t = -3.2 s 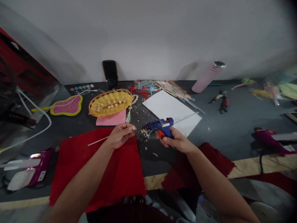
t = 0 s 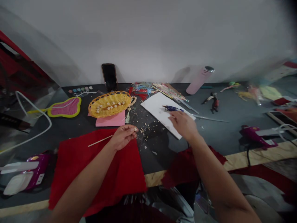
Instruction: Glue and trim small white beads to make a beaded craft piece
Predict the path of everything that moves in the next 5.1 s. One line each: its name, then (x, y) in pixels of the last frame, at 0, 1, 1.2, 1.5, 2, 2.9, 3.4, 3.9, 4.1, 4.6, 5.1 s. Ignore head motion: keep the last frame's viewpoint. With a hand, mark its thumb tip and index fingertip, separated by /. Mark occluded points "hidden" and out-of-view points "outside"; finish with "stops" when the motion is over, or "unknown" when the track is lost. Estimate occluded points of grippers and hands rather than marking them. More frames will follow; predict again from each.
small white bead piece: (136, 129) (137, 130) (138, 130) (139, 132) stops
left hand: (134, 130)/(135, 130) (136, 130)/(137, 130) (137, 130)/(137, 131) (138, 131)/(137, 132) (139, 133)/(138, 134) (138, 133)/(137, 135) (139, 134)/(137, 135) (138, 134)/(138, 134) stops
right hand: (167, 119)/(166, 118) (144, 129)/(142, 129) (143, 131)/(141, 131) (142, 132)/(140, 131) (143, 133)/(141, 133) (141, 137)/(137, 131) (141, 137)/(137, 131) (142, 136)/(139, 130) (142, 136)/(140, 133) (142, 136)/(140, 133) (143, 134)/(141, 129)

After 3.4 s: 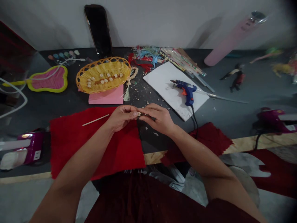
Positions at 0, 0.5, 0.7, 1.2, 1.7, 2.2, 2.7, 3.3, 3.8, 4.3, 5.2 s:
right hand: (141, 118)/(137, 111) (143, 117)/(140, 110) (142, 117)/(140, 113) (143, 116)/(140, 114) (144, 114)/(141, 108) (143, 117)/(142, 117) (144, 119)/(141, 117) (144, 119)/(141, 116) (145, 121)/(141, 113) (144, 118)/(142, 117) (143, 123)/(138, 114)

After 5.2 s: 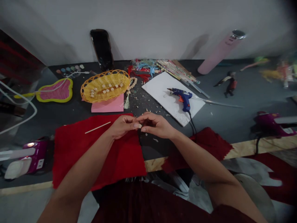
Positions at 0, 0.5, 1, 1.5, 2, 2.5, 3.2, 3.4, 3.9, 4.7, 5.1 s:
right hand: (142, 130)/(138, 121) (142, 125)/(140, 122) (141, 126)/(140, 124) (141, 126)/(140, 123) (145, 122)/(143, 120) (143, 122)/(140, 121) (142, 125)/(138, 117) stops

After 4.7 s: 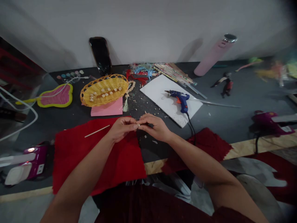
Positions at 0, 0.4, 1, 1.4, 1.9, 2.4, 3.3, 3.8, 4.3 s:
small white bead piece: (139, 125) (139, 124) (147, 114) (140, 122) (138, 126) stops
left hand: (138, 126)/(137, 127) (136, 124)/(138, 124) (136, 123)/(140, 120) (138, 125)/(140, 118) (137, 127)/(140, 120) (137, 128)/(142, 119) (137, 129)/(143, 120) (135, 128)/(141, 119) (135, 128)/(141, 116)
right hand: (140, 127)/(136, 124) (140, 127)/(136, 121) (146, 118)/(145, 113) (140, 126)/(136, 122) (144, 121)/(141, 119) (148, 117)/(147, 120) (148, 117)/(147, 120) (146, 118)/(143, 117) (149, 116)/(146, 117)

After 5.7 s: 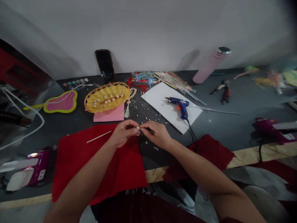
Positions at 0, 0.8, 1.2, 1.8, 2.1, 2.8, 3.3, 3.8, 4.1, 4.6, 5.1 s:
right hand: (144, 129)/(140, 129) (152, 126)/(148, 130) (143, 130)/(140, 130) (148, 125)/(148, 126) (148, 125)/(144, 125) (143, 129)/(140, 130) (146, 125)/(144, 126) (151, 122)/(146, 121) (154, 126)/(151, 130) (145, 125)/(143, 125) (141, 132)/(138, 125)

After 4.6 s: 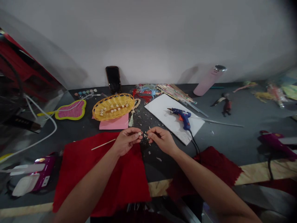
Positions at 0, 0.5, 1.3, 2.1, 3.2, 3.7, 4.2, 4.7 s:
small white bead piece: (140, 134) (142, 136) (144, 139) (142, 135) (143, 137) stops
left hand: (139, 135)/(139, 131) (142, 138)/(141, 131) (144, 140)/(143, 130) (140, 135)/(141, 130) (142, 137)/(142, 129) (143, 139)/(143, 129) stops
right hand: (149, 134)/(147, 134) (145, 141)/(142, 134) (144, 142)/(142, 141) (149, 136)/(154, 139) (144, 139)/(141, 137) (144, 141)/(141, 139) stops

